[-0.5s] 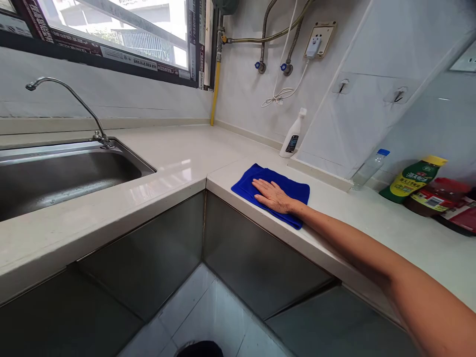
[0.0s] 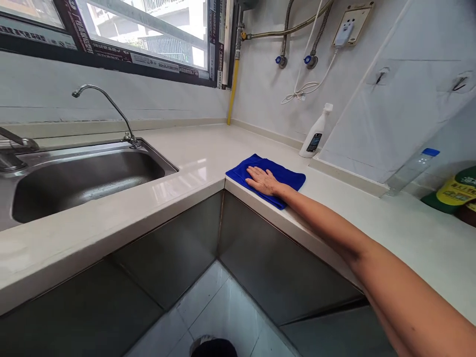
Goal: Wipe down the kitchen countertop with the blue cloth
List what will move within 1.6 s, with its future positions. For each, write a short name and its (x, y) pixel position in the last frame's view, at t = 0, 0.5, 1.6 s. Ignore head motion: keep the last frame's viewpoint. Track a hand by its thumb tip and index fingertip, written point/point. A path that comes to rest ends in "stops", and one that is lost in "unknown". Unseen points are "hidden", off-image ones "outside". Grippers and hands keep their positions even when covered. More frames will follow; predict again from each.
blue cloth: (266, 179) (248, 169) (165, 203)
right hand: (246, 180)/(247, 170) (222, 167)/(227, 161) (103, 212)/(129, 190)

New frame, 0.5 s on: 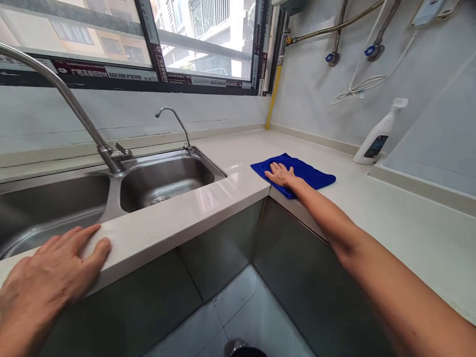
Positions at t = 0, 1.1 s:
blue cloth: (292, 175) (217, 203)
right hand: (265, 172)/(269, 165) (174, 207)/(190, 190)

